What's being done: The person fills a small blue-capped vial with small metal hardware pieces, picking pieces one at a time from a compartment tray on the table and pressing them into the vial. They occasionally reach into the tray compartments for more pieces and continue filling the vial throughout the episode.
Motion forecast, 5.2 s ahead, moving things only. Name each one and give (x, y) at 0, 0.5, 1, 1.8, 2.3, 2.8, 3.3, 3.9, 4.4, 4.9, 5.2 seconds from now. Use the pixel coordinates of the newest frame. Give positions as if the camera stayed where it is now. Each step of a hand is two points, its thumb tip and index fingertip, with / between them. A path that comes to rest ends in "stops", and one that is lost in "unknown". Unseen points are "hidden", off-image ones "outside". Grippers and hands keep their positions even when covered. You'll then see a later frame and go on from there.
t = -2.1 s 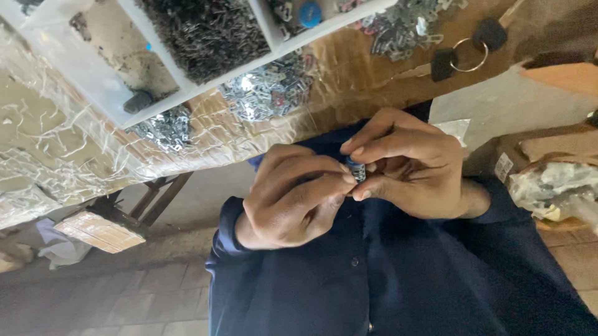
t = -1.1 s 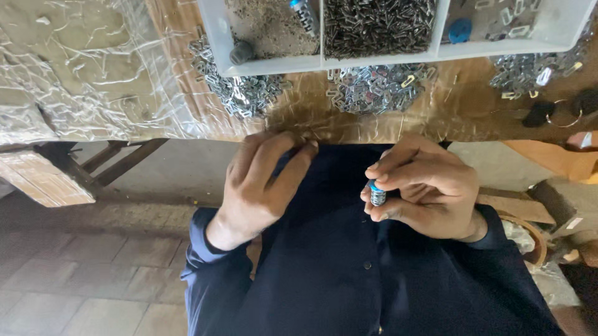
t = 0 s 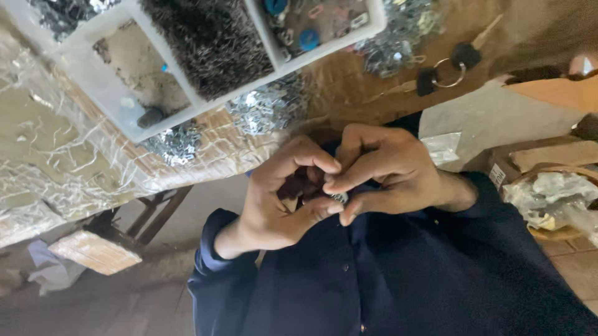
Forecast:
blue-capped lock cylinder (vial): (337, 195) (426, 125) (281, 210) hidden hidden hidden hidden hidden hidden hidden hidden
blue-capped lock cylinder (vial): (165, 68) (165, 68) (165, 68) (165, 68) (192, 15) outside outside outside outside stops
pair of black-headed keys on a ring: (448, 71) (420, 95) (262, 226) hidden hidden hidden hidden hidden hidden hidden hidden
left hand: (339, 209)/(331, 176) (381, 119)/(380, 110) (285, 206)/(273, 204) (166, 80)/(137, 46) (158, 54)/(143, 50) (227, 31)/(205, 19) (266, 227)/(276, 222) (259, 158)/(259, 156) (262, 151)/(261, 149) stops
right hand: (351, 219)/(336, 186) (438, 133)/(435, 116) (290, 203)/(292, 189) (294, 67)/(289, 34) outside outside outside outside (247, 3)/outside (246, 5)/outside (241, 3)/outside

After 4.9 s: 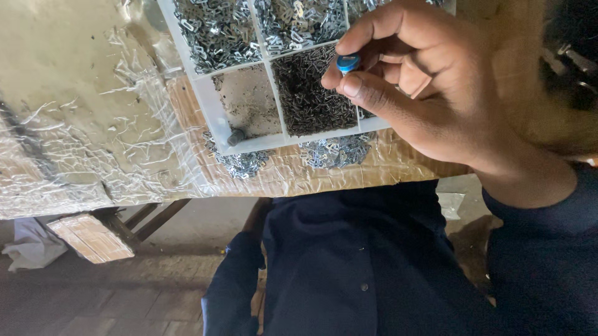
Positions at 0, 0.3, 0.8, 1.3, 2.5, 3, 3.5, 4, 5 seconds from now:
blue-capped lock cylinder (vial): (348, 65) (347, 66) (346, 68) (346, 69) (355, 62) (354, 62) (347, 82) (341, 101) (331, 108)
left hand: (287, 179)/(286, 178) (287, 179)/(286, 178) (285, 185)/(283, 185) (284, 184)/(283, 184) (298, 249)/(298, 238) (319, 81)/(313, 70) (329, 104)/(313, 96) (331, 103)/(320, 91) (339, 118)/(315, 99)
right hand: (355, 85)/(347, 53) (351, 83)/(345, 51) (353, 85)/(347, 55) (352, 86)/(346, 55) (357, 79)/(360, 60) (353, 90)/(354, 47) (349, 97)/(347, 56) (346, 111)/(348, 83) (337, 118)/(335, 96)

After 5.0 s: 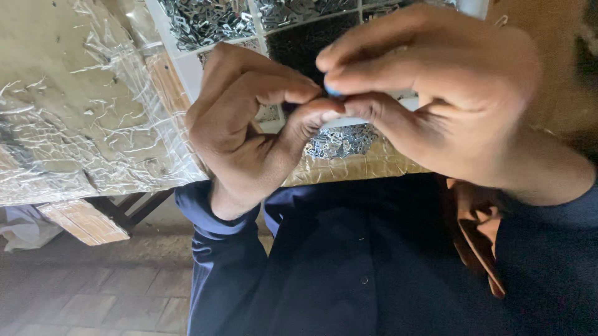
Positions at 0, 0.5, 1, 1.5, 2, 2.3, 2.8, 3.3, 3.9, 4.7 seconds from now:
blue-capped lock cylinder (vial): (334, 91) (348, 67) (339, 87) (354, 53) (343, 80) (345, 84) (355, 53) (357, 54) (358, 55) (345, 84)
left hand: (344, 104)/(317, 81) (322, 91)/(303, 70) (327, 99)/(296, 96) (338, 81)/(318, 69) (324, 98)/(306, 85) (329, 91)/(316, 79) (333, 73)/(319, 64) (341, 75)/(329, 46) (342, 77)/(328, 63) (344, 98)/(321, 82)
right hand: (342, 103)/(341, 78) (360, 80)/(360, 38) (348, 91)/(344, 66) (356, 79)/(356, 29) (356, 91)/(344, 52) (359, 97)/(355, 62) (360, 75)/(363, 32) (361, 78)/(364, 34) (366, 85)/(371, 41) (355, 94)/(362, 60)

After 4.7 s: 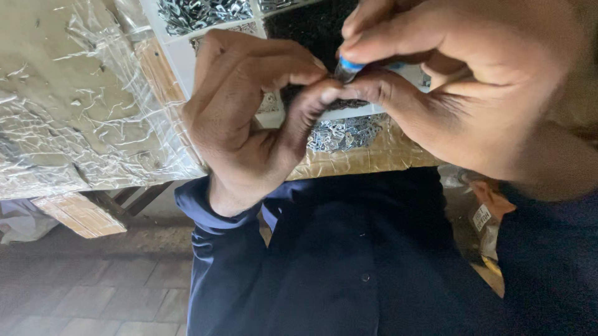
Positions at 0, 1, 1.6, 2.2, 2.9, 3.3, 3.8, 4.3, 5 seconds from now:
blue-capped lock cylinder (vial): (348, 69) (362, 48) (355, 64) (349, 72) (358, 38) (356, 67) (349, 23) (357, 60) (451, 196)
left hand: (347, 85)/(322, 67) (342, 69)/(326, 49) (333, 89)/(313, 70) (336, 79)/(317, 61) (334, 57)/(328, 42) (342, 85)/(327, 70) (333, 58)/(320, 55) (341, 64)/(323, 56) (340, 112)/(305, 101)
right hand: (359, 80)/(367, 42) (371, 77)/(379, 25) (367, 77)/(370, 36) (364, 82)/(362, 45) (375, 67)/(380, 23) (359, 88)/(361, 53) (376, 63)/(378, 42) (357, 74)/(368, 37) (452, 208)/(474, 181)

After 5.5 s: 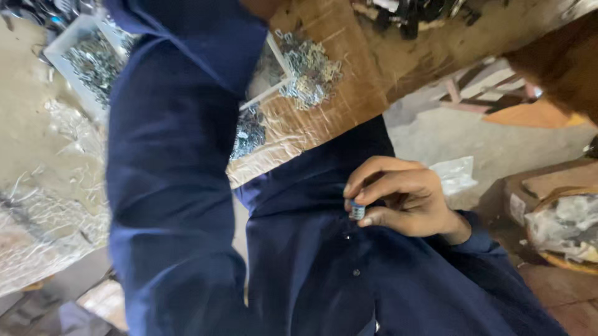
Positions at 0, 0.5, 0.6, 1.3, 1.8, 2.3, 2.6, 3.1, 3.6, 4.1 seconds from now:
blue-capped lock cylinder (vial): (357, 209) (346, 182) (347, 179) (397, 91) (360, 155) (286, 203) (285, 201) (291, 191) (330, 189) (346, 182)
left hand: (279, 76)/(275, 78) (286, 49)/(298, 41) (247, 87)/(257, 77) (326, 126)/(329, 108) (270, 178)/(271, 173) (247, 191)/(214, 174) (246, 204)/(237, 198) (281, 193)/(274, 187) (316, 184)/(308, 161) (306, 157)/(295, 135)
right hand: (365, 214)/(361, 199) (355, 190)/(353, 173) (353, 187)/(351, 169) (398, 109)/(422, 71) (364, 174)/(361, 133) (294, 219)/(281, 196) (291, 216)/(279, 188) (304, 203)/(295, 181) (336, 201)/(327, 176) (351, 196)/(347, 172)

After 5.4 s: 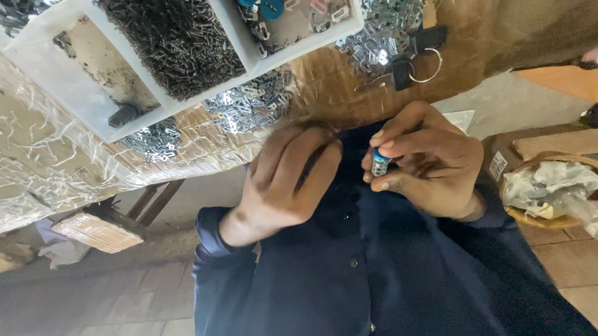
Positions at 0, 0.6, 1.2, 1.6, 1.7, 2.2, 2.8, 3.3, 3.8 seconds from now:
blue-capped lock cylinder (vial): (379, 162) (313, 180) (275, 223) (283, 218) (281, 204) (303, 190) (312, 181) (329, 181) (383, 169)
left hand: (321, 148)/(326, 137) (302, 179)/(293, 180) (273, 229)/(264, 224) (281, 225)/(269, 205) (281, 216)/(261, 188) (253, 156)/(192, 133) (293, 195)/(279, 196) (327, 192)/(328, 186) (356, 145)/(356, 113)
right hand: (380, 181)/(385, 151) (322, 197)/(314, 168) (293, 235)/(269, 206) (301, 226)/(281, 201) (303, 219)/(283, 194) (311, 206)/(296, 174) (322, 193)/(313, 165) (338, 197)/(330, 170) (372, 191)/(377, 158)

